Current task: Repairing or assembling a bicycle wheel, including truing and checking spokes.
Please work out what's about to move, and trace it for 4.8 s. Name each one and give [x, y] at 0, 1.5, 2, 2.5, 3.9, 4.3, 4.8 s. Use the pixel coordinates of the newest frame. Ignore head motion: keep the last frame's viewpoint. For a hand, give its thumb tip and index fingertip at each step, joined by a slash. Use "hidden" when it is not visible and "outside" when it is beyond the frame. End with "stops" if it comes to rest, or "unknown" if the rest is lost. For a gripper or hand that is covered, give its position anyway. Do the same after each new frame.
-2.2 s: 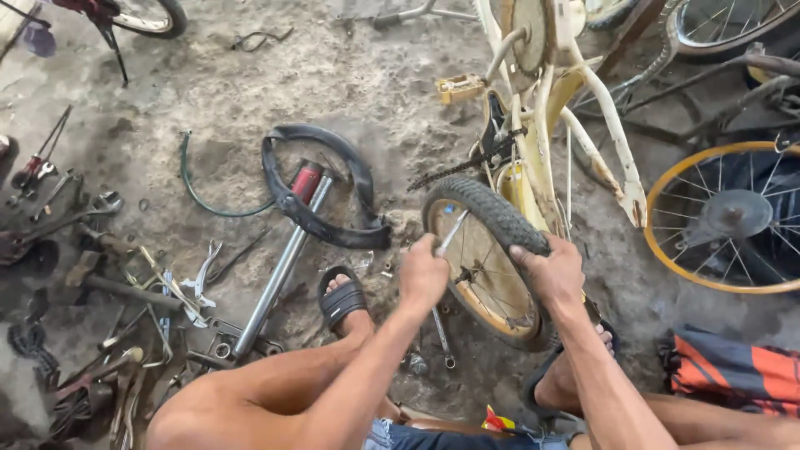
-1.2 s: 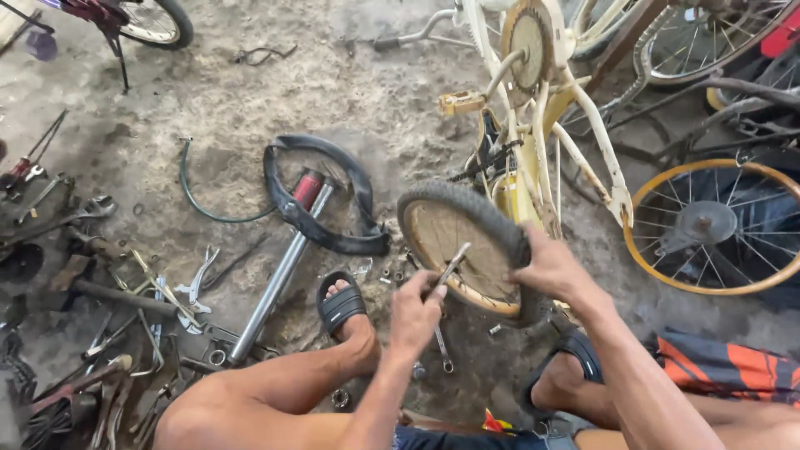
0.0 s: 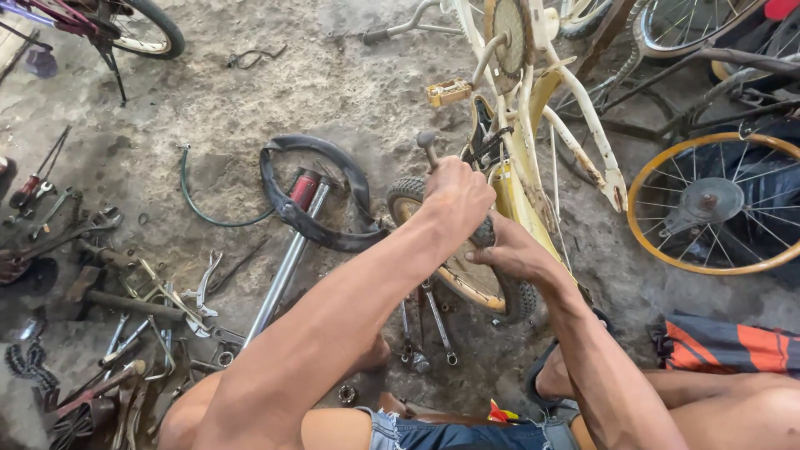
black knobby bicycle tire: [460, 247] [437, 233] [453, 234] [448, 262] [438, 264] [444, 281] [447, 219]
small yellow spoked wheel rim: [450, 255] [425, 244] [448, 242] [440, 272] [431, 272] [442, 289] [442, 228]
metal pry tool: [440, 172] [469, 286] [439, 292] [372, 251] [433, 278] [465, 303] [462, 300]
left hand: [464, 208]/[462, 205] [469, 275]/[475, 278] [447, 303]/[454, 305] [401, 259]/[399, 253] [435, 293]/[436, 281] [475, 305]/[482, 300] [467, 305]/[469, 312]
right hand: [467, 259]/[471, 203] [446, 204]/[472, 185] [480, 220]/[498, 188] [445, 258]/[465, 230] [432, 245]/[436, 204] [415, 249]/[437, 215] [451, 211]/[476, 167]

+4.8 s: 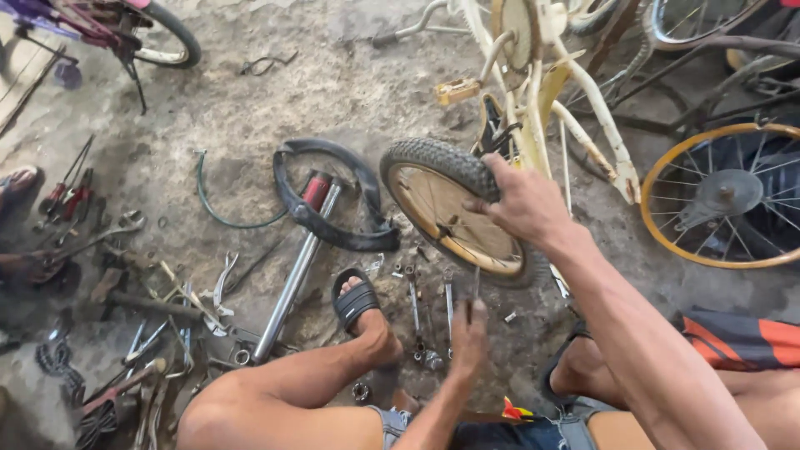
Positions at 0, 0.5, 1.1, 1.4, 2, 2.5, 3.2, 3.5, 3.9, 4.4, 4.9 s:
black knobby bicycle tire: [460, 212] [449, 217] [455, 213] [460, 209] [468, 207] [497, 227] [497, 229] [495, 238] [495, 241] [494, 237] [497, 262]
small yellow spoked wheel rim: [455, 221] [449, 230] [450, 226] [451, 218] [455, 211] [482, 228] [486, 234] [483, 240] [488, 249] [485, 241] [482, 264]
metal pry tool: [475, 295] [376, 229] [397, 229] [401, 246] [453, 235] [489, 285] [427, 266] [406, 227] [420, 214] [466, 255] [478, 292]
left hand: [480, 299]/[482, 306] [406, 237]/[407, 228] [441, 228]/[439, 225] [435, 237]/[433, 225] [464, 242]/[469, 226] [497, 279]/[503, 279] [428, 267]/[436, 264] [427, 227]/[439, 210] [459, 222]/[457, 217] [465, 265]/[466, 256] [496, 295]/[502, 303]
right hand: [464, 205]/[488, 161] [457, 236]/[459, 214] [458, 232]/[462, 216] [464, 229]/[467, 211] [464, 215]/[493, 172] [480, 175]/[518, 167] [479, 197]/[519, 187] [486, 220]/[514, 204] [487, 235]/[492, 206] [489, 237]/[498, 180] [469, 212]/[491, 183]

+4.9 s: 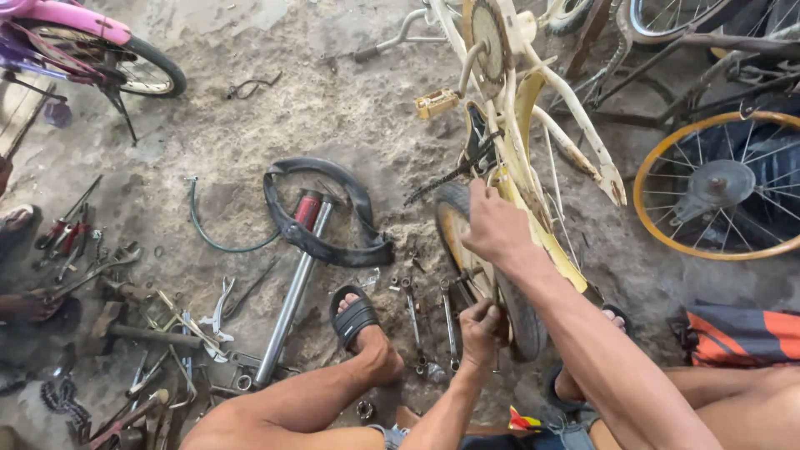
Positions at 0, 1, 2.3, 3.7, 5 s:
black knobby bicycle tire: [490, 270] [471, 221] [480, 231] [488, 258] [457, 287]
small yellow spoked wheel rim: [475, 273] [471, 232] [478, 240] [486, 267] [455, 292]
metal pry tool: [475, 300] [448, 290] [469, 251] [394, 274] [366, 269]
left hand: [494, 302]/[500, 309] [449, 297]/[449, 284] [473, 260]/[473, 242] [417, 259]/[419, 257] [441, 239]/[425, 246]
right hand: [458, 223]/[478, 192] [460, 223]/[462, 192] [462, 193]/[452, 175] [463, 259]/[472, 223] [460, 241]/[452, 268]

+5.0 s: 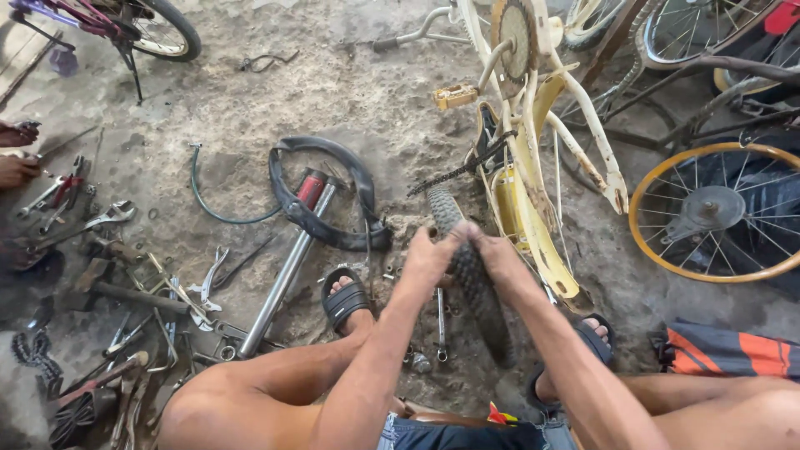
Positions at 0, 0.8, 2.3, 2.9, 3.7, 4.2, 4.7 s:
black knobby bicycle tire: [468, 273] [461, 277] [452, 238] [439, 240] [428, 244] [438, 249] [440, 243]
small yellow spoked wheel rim: [465, 278] [472, 263] [459, 247] [445, 250] [438, 251] [445, 257] [447, 257]
left hand: [460, 222]/[440, 229] [464, 264]/[458, 247] [441, 231]/[424, 214] [449, 224]/[403, 209] [416, 217]/[390, 222] [426, 208]/[386, 199] [416, 183]/[382, 186]
right hand: [475, 228]/[464, 255] [460, 245]/[454, 258] [483, 212]/[471, 211] [421, 243]/[426, 233] [400, 233]/[394, 232] [417, 235]/[409, 231] [413, 234]/[408, 232]

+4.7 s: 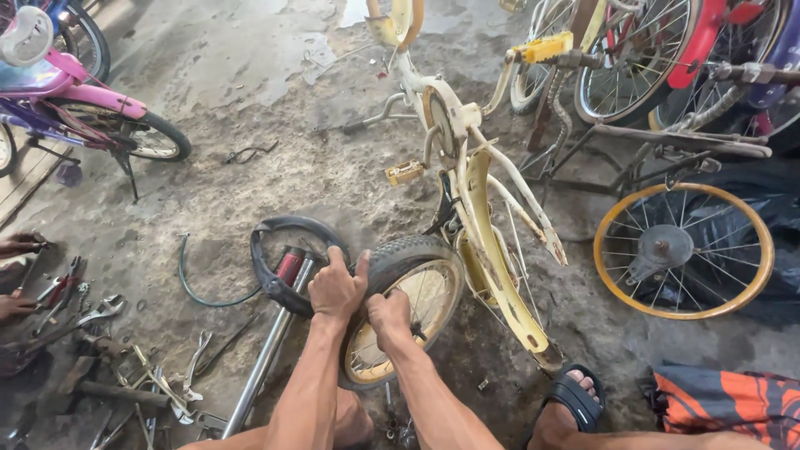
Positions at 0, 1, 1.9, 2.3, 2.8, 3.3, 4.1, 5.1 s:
black knobby bicycle tire: [398, 307] [396, 311] [404, 311] [394, 328] [396, 320] [403, 316] [431, 320] [356, 370]
small yellow spoked wheel rim: [405, 320] [412, 332] [416, 327] [413, 340] [405, 337] [419, 329] [448, 330] [376, 367]
left hand: [367, 254]/[338, 260] [374, 260]/[366, 262] [413, 257]/[394, 258] [425, 270]/[401, 275] [392, 262]/[381, 275] [405, 260]/[399, 270] [433, 346]/[406, 318] [338, 289]/[322, 280]
right hand: [371, 301]/[367, 300] [382, 323]/[388, 319] [379, 324]/[379, 316] [380, 323]/[374, 334] [367, 341]/[362, 349] [389, 350]/[381, 358] [460, 306]/[450, 307] [354, 380]/[346, 361]

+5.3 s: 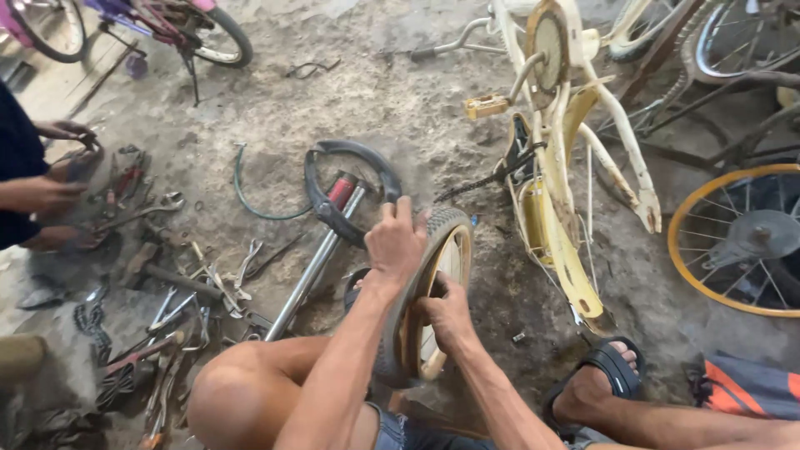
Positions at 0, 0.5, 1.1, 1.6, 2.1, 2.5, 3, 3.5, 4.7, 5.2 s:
black knobby bicycle tire: [418, 295] [445, 259] [429, 268] [439, 274] [420, 147] [493, 77] [494, 92] stops
small yellow spoked wheel rim: [439, 300] [470, 276] [508, 275] [546, 292] [511, 302] [519, 296] [518, 301] [513, 306] [508, 309] [507, 286]
left hand: [425, 210]/[406, 201] [457, 203]/[433, 220] [437, 240]/[409, 216] [455, 259]/[422, 225] [443, 134]/[421, 117] [447, 39]/[433, 21] [407, 201]/[398, 176] [453, 255]/[445, 240] [488, 326]/[477, 298] [486, 260]/[474, 271]
right hand: [419, 297]/[414, 279] [444, 266]/[450, 247] [524, 290]/[520, 257] [537, 300]/[537, 258] [506, 300]/[506, 285] [514, 298]/[518, 277] [518, 299]/[539, 282] [514, 302]/[524, 284] [530, 295]/[529, 304] [533, 282]/[528, 276]

